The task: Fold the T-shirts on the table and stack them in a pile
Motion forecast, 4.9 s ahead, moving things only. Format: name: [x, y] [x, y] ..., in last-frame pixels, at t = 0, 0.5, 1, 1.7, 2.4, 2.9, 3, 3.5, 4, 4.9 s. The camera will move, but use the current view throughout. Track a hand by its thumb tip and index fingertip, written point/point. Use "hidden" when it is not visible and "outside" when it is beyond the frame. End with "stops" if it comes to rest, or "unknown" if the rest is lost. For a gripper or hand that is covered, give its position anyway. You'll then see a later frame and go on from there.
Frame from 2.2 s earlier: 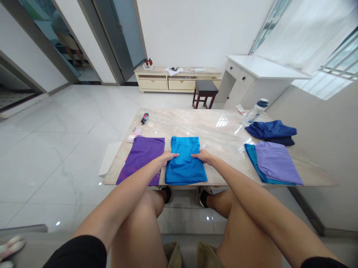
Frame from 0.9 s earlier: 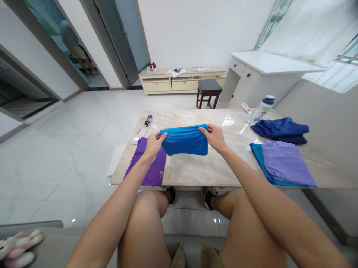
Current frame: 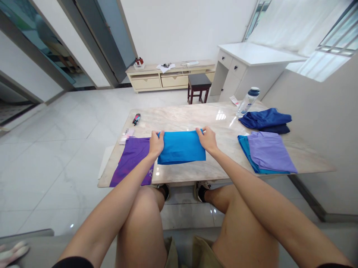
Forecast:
bright blue T-shirt: [181, 147] [182, 163] [183, 162] [181, 160] [131, 165] [149, 161] [153, 167] [173, 153] [187, 154] [189, 143]
left hand: [163, 132]/[160, 135] [180, 153]/[180, 145] [171, 156]/[171, 150] [185, 159]/[186, 149] [113, 150]/[125, 147] [128, 145]/[139, 142] [141, 147]/[150, 145] [167, 133]/[161, 135] [165, 144]/[164, 146] [165, 131]/[165, 131]
right hand: [196, 128]/[200, 133] [185, 155]/[183, 147] [195, 154]/[196, 148] [190, 145]/[191, 147] [155, 159]/[157, 157] [174, 168]/[169, 158] [173, 173]/[170, 165] [195, 172]/[201, 168] [202, 137]/[204, 142] [212, 125]/[217, 133]

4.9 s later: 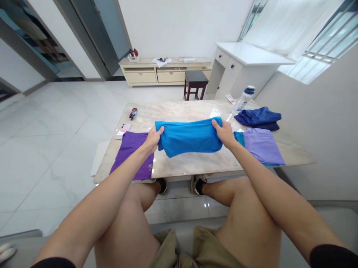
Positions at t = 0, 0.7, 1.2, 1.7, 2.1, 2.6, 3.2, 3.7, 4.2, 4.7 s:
bright blue T-shirt: [189, 137] [190, 151] [189, 152] [191, 151] [187, 152] [187, 154] [181, 157] [181, 155] [181, 155] [178, 158]
left hand: [166, 125]/[165, 125] [170, 146]/[169, 141] [175, 167]/[173, 167] [179, 153]/[178, 156] [218, 154]/[207, 154] [203, 156]/[204, 157] [172, 153]/[171, 157] [176, 157]/[172, 158] [174, 169]/[174, 163] [184, 151]/[181, 148]
right hand: [212, 120]/[216, 128] [204, 134]/[205, 133] [206, 136]/[210, 143] [206, 143]/[207, 142] [205, 143]/[207, 146] [205, 142]/[206, 149] [178, 145]/[183, 149] [186, 173]/[184, 174] [185, 173]/[187, 164] [192, 165]/[194, 167]

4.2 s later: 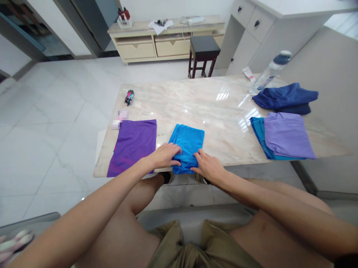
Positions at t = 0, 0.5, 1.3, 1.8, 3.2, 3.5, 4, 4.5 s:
bright blue T-shirt: [187, 147] [183, 150] [180, 150] [181, 153] [182, 152] [184, 154] [186, 155] [187, 155]
left hand: [179, 163]/[179, 156] [190, 143]/[186, 139] [176, 141]/[169, 141] [174, 142]/[171, 142] [181, 151]/[172, 154] [178, 150]/[175, 152] [184, 151]/[181, 150] [184, 170]/[179, 162]
right hand: [191, 167]/[194, 157] [200, 159]/[202, 161] [189, 169]/[189, 163] [187, 185]/[188, 185] [191, 172]/[189, 170] [190, 157]/[193, 157] [187, 140]/[185, 133] [189, 140]/[189, 137]

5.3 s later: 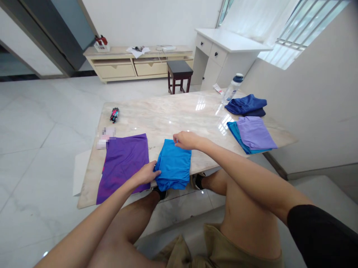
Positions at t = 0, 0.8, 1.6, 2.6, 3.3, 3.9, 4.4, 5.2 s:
bright blue T-shirt: [174, 165] [180, 162] [178, 163] [175, 163] [188, 155] [190, 152] [187, 150] [189, 149]
left hand: [161, 172]/[160, 166] [176, 157]/[177, 148] [169, 166]/[164, 168] [160, 161]/[158, 164] [177, 156]/[171, 158] [175, 148]/[171, 148] [169, 139]/[168, 140] [173, 164]/[167, 163]
right hand: [177, 144]/[176, 142] [184, 191]/[185, 191] [181, 185]/[177, 183] [188, 148]/[188, 142] [199, 156]/[199, 153] [205, 151]/[204, 144] [202, 144]/[202, 145] [204, 163]/[209, 166]

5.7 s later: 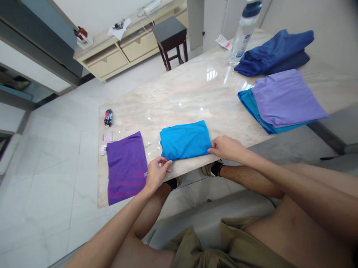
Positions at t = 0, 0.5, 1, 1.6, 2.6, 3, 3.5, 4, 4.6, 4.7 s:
dark purple T-shirt: [126, 167] [126, 167] [126, 167] [126, 167] [131, 168] [128, 169] [78, 183] [109, 197] [129, 174] [129, 174]
left hand: [173, 160]/[169, 162] [171, 160]/[166, 163] [173, 137]/[173, 128] [175, 136]/[175, 126] [118, 167]/[113, 173] [112, 168]/[114, 170] [23, 198]/[45, 187] [52, 210]/[67, 216] [124, 205]/[123, 210] [120, 210]/[120, 212]
right hand: [210, 150]/[215, 153] [217, 142]/[221, 141] [196, 134]/[192, 127] [197, 129]/[200, 117] [140, 158]/[144, 159] [136, 156]/[141, 158] [91, 152]/[110, 150] [108, 152]/[120, 155] [124, 138]/[123, 139] [130, 133]/[129, 134]

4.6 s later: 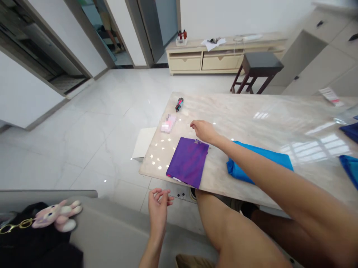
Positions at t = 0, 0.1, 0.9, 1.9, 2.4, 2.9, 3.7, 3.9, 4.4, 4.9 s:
bright blue T-shirt: [260, 162] [260, 162] [256, 163] [246, 165] [185, 160] [186, 164] [181, 161] stops
left hand: [168, 186]/[160, 188] [165, 188]/[159, 188] [215, 164]/[214, 158] [234, 171]/[226, 165] [179, 175]/[176, 172] [168, 167]/[162, 169] [169, 158]/[166, 154] [181, 159]/[179, 148] [201, 163]/[199, 157] [260, 174]/[249, 167]
right hand: [195, 127]/[191, 128] [203, 126]/[198, 127] [287, 167]/[290, 168] [261, 155]/[259, 154] [199, 139]/[197, 137] [205, 152]/[206, 158] [191, 160]/[196, 165] [216, 149]/[223, 152] outside outside

